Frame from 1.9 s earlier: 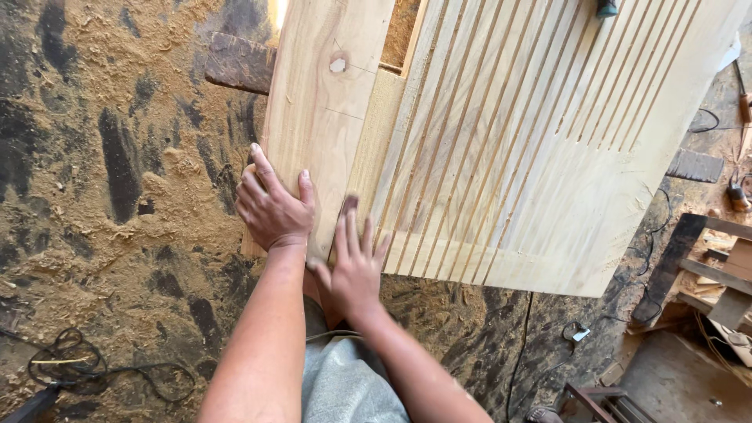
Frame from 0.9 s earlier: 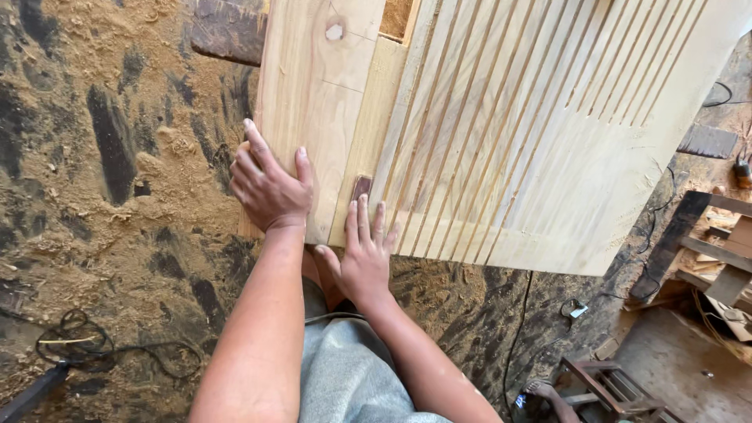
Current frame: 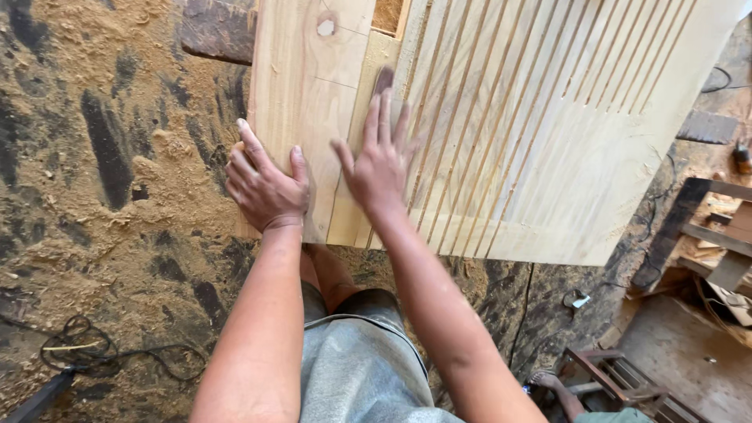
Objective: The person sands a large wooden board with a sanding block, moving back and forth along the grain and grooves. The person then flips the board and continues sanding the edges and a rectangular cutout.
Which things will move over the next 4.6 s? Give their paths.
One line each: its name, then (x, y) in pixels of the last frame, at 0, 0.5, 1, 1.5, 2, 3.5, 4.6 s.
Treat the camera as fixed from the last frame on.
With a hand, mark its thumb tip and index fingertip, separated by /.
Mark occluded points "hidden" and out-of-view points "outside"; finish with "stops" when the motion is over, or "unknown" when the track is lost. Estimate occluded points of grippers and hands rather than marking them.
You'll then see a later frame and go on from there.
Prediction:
small reddish-brown sanding block: (380, 96) (384, 78) (385, 62) (386, 72) (372, 115) (364, 170) (364, 151)
right hand: (332, 143)/(380, 103) (333, 128)/(382, 90) (332, 109)/(381, 70) (335, 113)/(383, 69) (326, 153)/(370, 106) (318, 204)/(364, 160) (319, 191)/(366, 149)

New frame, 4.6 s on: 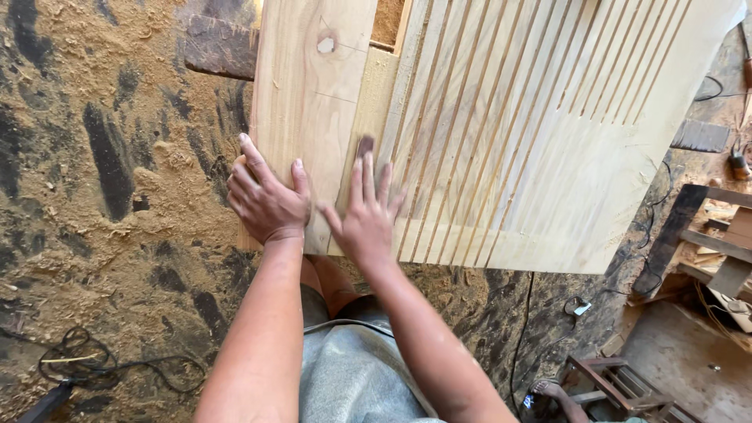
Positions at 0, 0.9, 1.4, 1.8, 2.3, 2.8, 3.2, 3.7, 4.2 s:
small reddish-brown sanding block: (362, 163) (368, 152) (365, 166) (387, 63) (372, 139) (371, 144) (371, 138) (351, 230) (354, 217)
left hand: (293, 161)/(237, 137) (294, 158)/(237, 134) (292, 163)/(234, 140) (297, 163)/(240, 139) (297, 161)/(240, 138) (294, 164)/(237, 141) (402, 169)/(372, 125) (384, 254)/(358, 212) (392, 281)/(368, 239)
right hand: (318, 204)/(364, 161) (320, 197)/(368, 154) (319, 210)/(365, 167) (334, 113)/(384, 74) (339, 175)/(381, 138) (432, 129)/(477, 108) (434, 128)/(478, 110) stops

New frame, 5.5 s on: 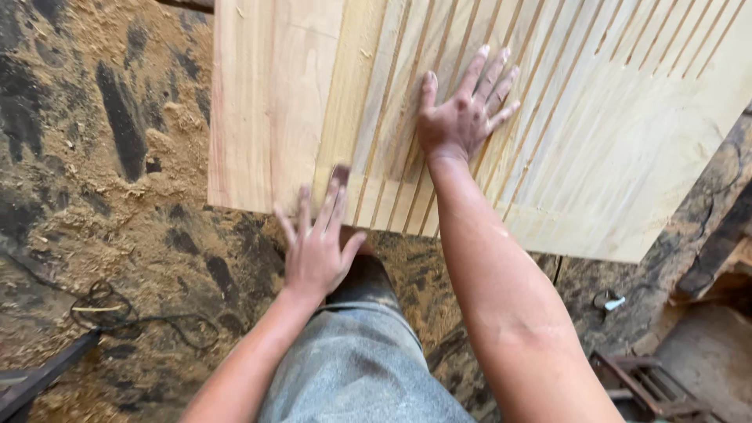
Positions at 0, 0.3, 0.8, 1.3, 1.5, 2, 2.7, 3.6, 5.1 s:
small reddish-brown sanding block: (336, 194) (337, 109) (327, 161) (328, 141) (342, 66) (328, 186) (336, 193) (370, 25) (330, 220)
left hand: (368, 232)/(343, 184) (364, 156)/(341, 110) (353, 196)/(331, 152) (355, 179)/(331, 135) (368, 132)/(338, 84) (335, 203)/(314, 182) (342, 179)/(329, 185) (383, 20)/(368, 23) (341, 195)/(330, 205)

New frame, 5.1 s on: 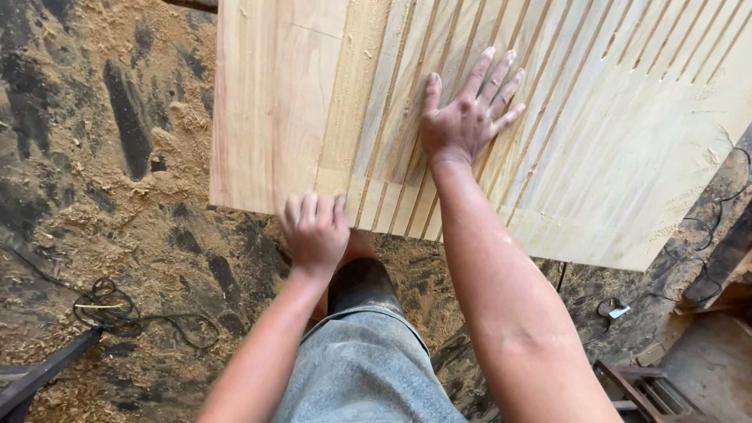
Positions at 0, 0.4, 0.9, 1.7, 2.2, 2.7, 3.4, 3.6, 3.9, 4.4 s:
small reddish-brown sanding block: (333, 217) (328, 227) (317, 202) (315, 224) (320, 216) (320, 211) (318, 205) (324, 184) (318, 206) (323, 183)
left hand: (344, 193)/(333, 203) (340, 206)/(329, 216) (331, 196)/(319, 204) (254, 110)/(202, 90) (255, 107)/(203, 87) (258, 104)/(203, 82) (257, 109)/(201, 87) stops
right hand: (437, 73)/(494, 52) (437, 74)/(494, 53) (437, 71)/(496, 49) (420, 120)/(448, 110) (315, 217)/(328, 205) (319, 202)/(325, 215) (318, 191)/(330, 195) (327, 164)/(334, 177) (318, 187)/(327, 197) (322, 164)/(329, 176)

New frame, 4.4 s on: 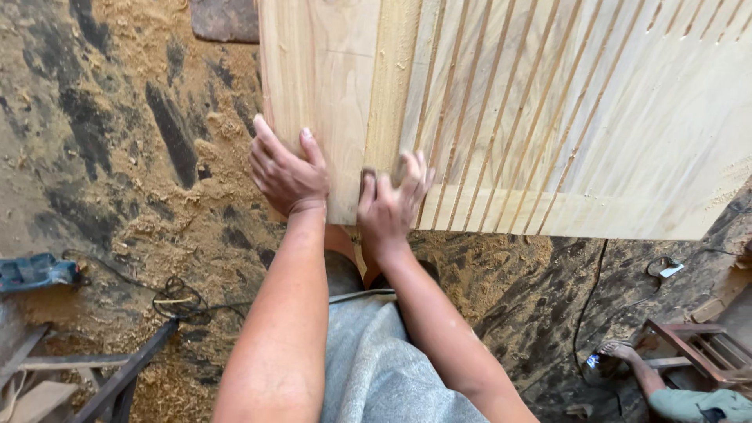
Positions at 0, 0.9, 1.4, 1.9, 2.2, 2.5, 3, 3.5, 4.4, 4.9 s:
small reddish-brown sanding block: (368, 192) (374, 128) (382, 74) outside (371, 173) (386, 28) (380, 143) (369, 141) (388, 12) (396, 5)
right hand: (367, 176)/(374, 185) (373, 107)/(380, 114) (380, 51)/(385, 58) outside (367, 153)/(372, 157) (384, 10)/(393, 23) (337, 174)/(385, 129) (321, 174)/(372, 121) (331, 57)/outside (338, 48)/outside

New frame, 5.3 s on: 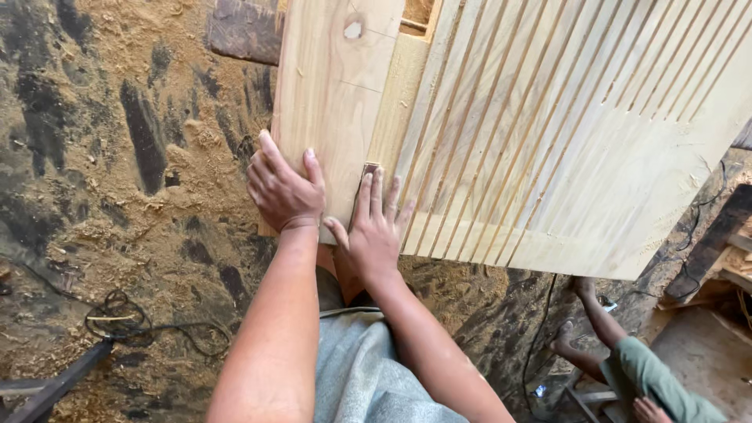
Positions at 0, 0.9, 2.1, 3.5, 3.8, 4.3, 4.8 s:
small reddish-brown sanding block: (367, 189) (377, 152) (378, 158) (381, 140) (403, 63) (400, 91) (405, 106)
right hand: (323, 210)/(373, 162) (328, 177)/(382, 132) (329, 181)/(383, 140) (328, 170)/(385, 126) (347, 84)/(404, 43) (349, 115)/(406, 74) (350, 125)/(410, 83)

